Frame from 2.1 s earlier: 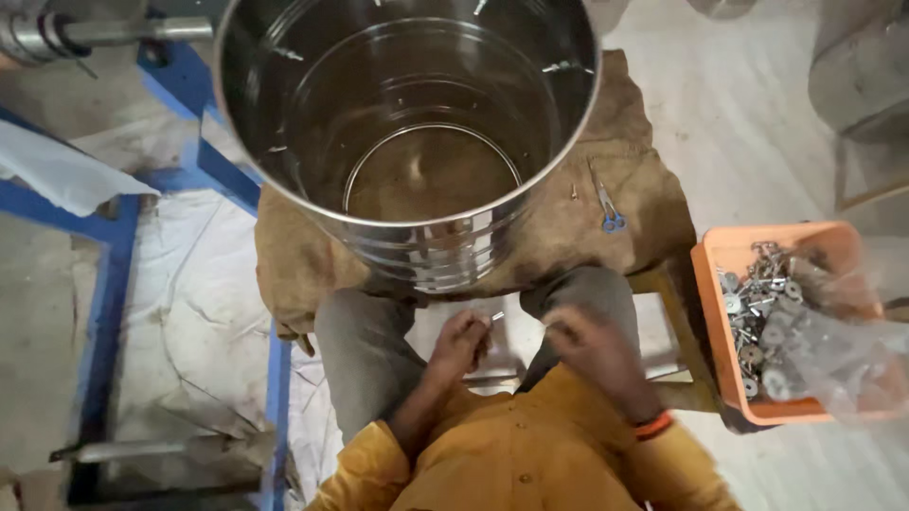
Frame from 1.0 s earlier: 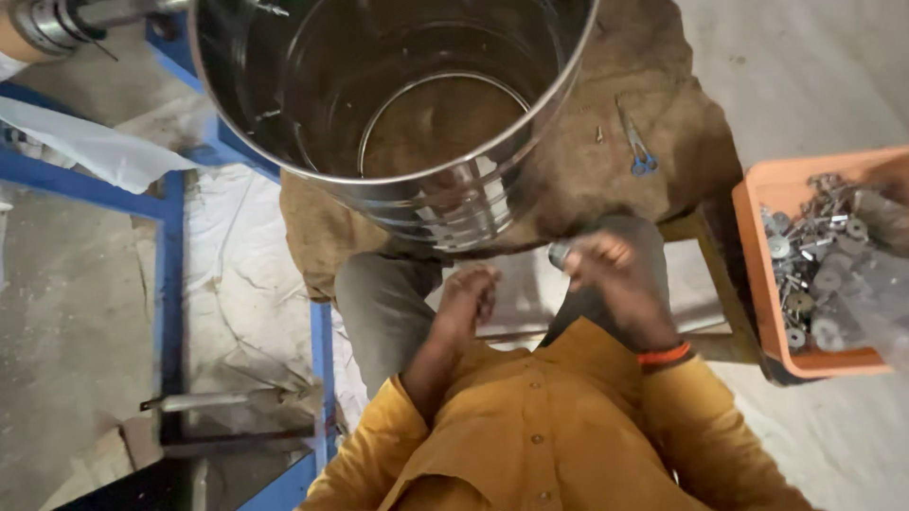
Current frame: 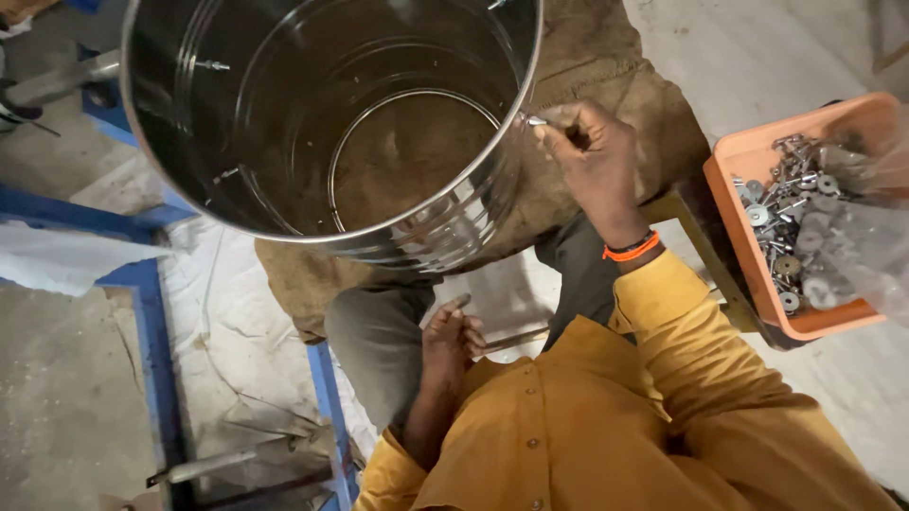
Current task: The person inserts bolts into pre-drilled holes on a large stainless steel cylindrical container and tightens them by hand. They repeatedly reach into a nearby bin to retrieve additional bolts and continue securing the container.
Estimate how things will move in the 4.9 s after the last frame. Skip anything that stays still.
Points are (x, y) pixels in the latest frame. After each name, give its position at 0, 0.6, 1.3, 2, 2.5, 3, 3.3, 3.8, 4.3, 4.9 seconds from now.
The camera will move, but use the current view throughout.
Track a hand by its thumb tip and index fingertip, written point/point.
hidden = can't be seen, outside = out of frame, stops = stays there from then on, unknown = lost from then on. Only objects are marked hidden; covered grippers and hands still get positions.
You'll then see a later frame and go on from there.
small steel bolt: (535, 121) (530, 123) (515, 135) stops
left hand: (458, 312)/(468, 300) (466, 320)/(468, 311) (476, 80)/(476, 66) (489, 124)/(508, 110) (496, 132)/(514, 111) (508, 125)/(513, 108) (506, 128)/(508, 109) (511, 121)/(514, 116) (495, 130)/(513, 114) (500, 133)/(509, 107)
right hand: (541, 128)/(545, 120) (538, 133)/(534, 123) (528, 139)/(530, 126) (527, 146)/(528, 130) (525, 141)/(525, 132) (521, 152)/(524, 131) (522, 145)/(535, 156) (523, 155)/(531, 133) (517, 145)/(526, 147) (518, 147)/(527, 147)

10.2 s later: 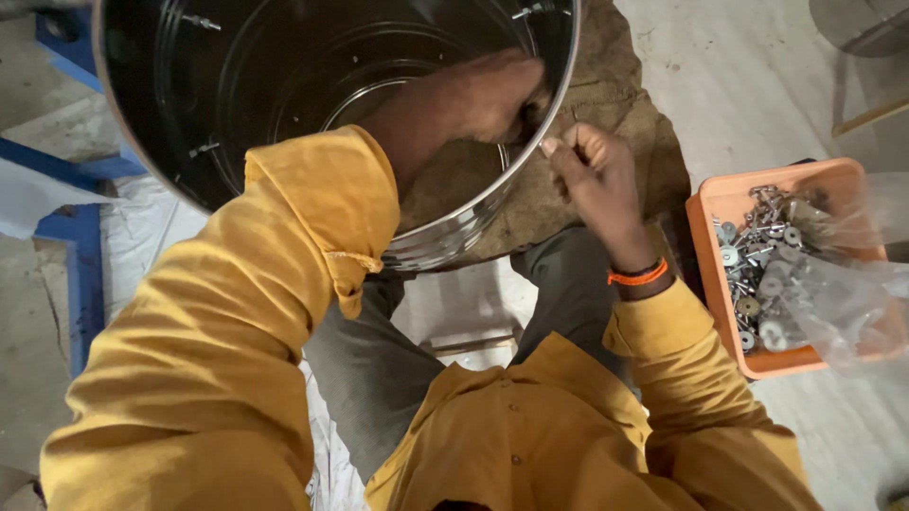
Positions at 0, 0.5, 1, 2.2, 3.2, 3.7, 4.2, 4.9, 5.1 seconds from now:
large stainless steel cylindrical container: (344, 88) (344, 88) (344, 88) (360, 133) (383, 126) stops
small steel bolt: (544, 145) (550, 143) (551, 149) (378, 272) stops
left hand: (513, 128)/(527, 108) (516, 127)/(528, 108) (523, 131)/(536, 112) (299, 255)/(269, 227) (352, 242)/(323, 233) (369, 278)/(350, 245) (409, 314)/(409, 300) (401, 322)/(405, 307) (416, 328)/(421, 313)
right hand: (547, 143)/(559, 169) (561, 138)/(555, 146) (549, 137)/(547, 165) (593, 268)/(624, 240) (611, 288)/(625, 290) (757, 276)/(754, 268) unknown

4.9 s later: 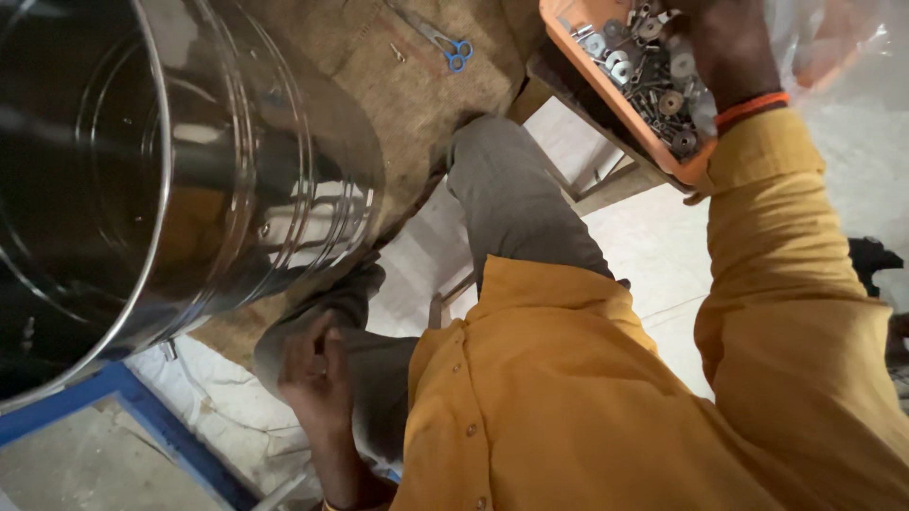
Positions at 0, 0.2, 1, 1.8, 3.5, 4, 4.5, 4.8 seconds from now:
small steel bolt: hidden hidden hidden (451, 262) (428, 272) (408, 292) (397, 292) (389, 287)
round flat washer: hidden hidden hidden (422, 270) (437, 281) hidden hidden hidden
left hand: (333, 331)/(328, 316) (349, 328)/(345, 313) (380, 323)/(380, 307) (413, 275)/(417, 273) (428, 280)/(421, 270) (398, 292)/(393, 296) (392, 303)/(390, 299) (380, 294)/(383, 297)
right hand: outside (661, 19)/(658, 21) (655, 53)/(657, 48) (463, 267)/(436, 251) (447, 261)/(435, 253) unknown

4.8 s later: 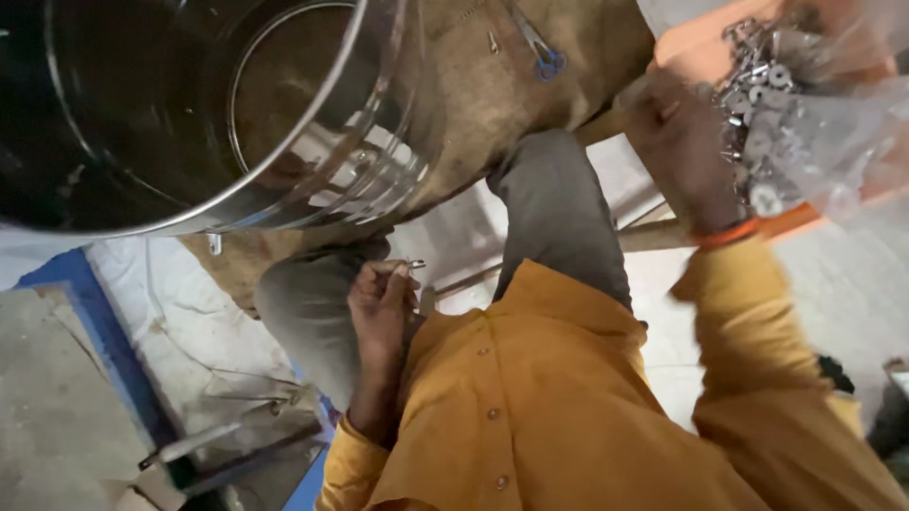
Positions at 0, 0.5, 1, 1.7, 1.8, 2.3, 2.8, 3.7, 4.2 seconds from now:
small steel bolt: (413, 264) (429, 258) (446, 252) (439, 39) (431, 18) (424, 6) (418, 11) (422, 31) (410, 35)
left hand: (402, 269)/(404, 272) (407, 260)/(414, 265) (432, 259)/(435, 262) (396, 303)/(404, 284) (392, 307)/(402, 290) (388, 301)/(405, 288) (391, 309)/(391, 303) outside (383, 39)/(401, 16)
right hand: (633, 122)/(632, 106) (412, 304)/(405, 287) (462, 254)/(455, 247) (463, 49)/(460, 33) (454, 29)/(452, 12) (449, 15)/(446, 0) (431, 17)/(431, 7) (426, 39)/(425, 24) (418, 34)/(411, 23)

